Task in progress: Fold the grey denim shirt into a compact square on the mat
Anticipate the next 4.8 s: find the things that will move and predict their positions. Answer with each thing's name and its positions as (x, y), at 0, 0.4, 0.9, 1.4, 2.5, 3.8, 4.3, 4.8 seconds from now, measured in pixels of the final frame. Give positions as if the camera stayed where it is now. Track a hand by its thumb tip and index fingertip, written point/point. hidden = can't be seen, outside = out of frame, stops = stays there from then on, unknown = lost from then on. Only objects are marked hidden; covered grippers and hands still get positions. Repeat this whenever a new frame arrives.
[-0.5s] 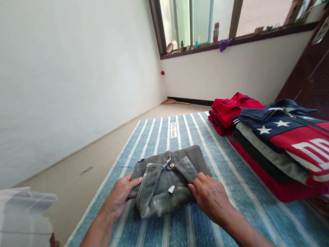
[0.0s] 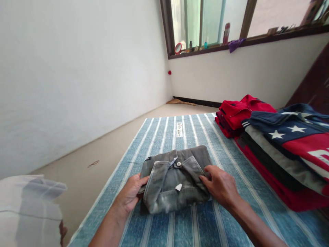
grey denim shirt: (175, 178) (180, 179) (181, 179) (181, 179) (182, 179) (181, 181) (181, 179) (183, 177)
left hand: (159, 177)/(156, 174) (155, 180)/(155, 175) (157, 187)/(156, 175) (157, 186)/(156, 183) (151, 183)/(150, 180) (153, 170)/(157, 171) (157, 171)/(157, 172) (165, 173)/(165, 169)
right hand: (204, 175)/(205, 173) (203, 174)/(210, 160) (204, 176)/(208, 160) (204, 177)/(209, 164) (206, 177)/(209, 166) (190, 175)/(194, 183) (184, 159)/(193, 165) (181, 156)/(192, 161)

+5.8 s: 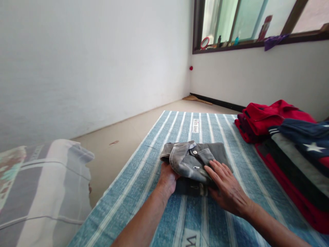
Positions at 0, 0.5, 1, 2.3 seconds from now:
right hand: (215, 184)/(205, 168) (216, 171)/(205, 160) (219, 153)/(210, 144) (204, 184)/(196, 174)

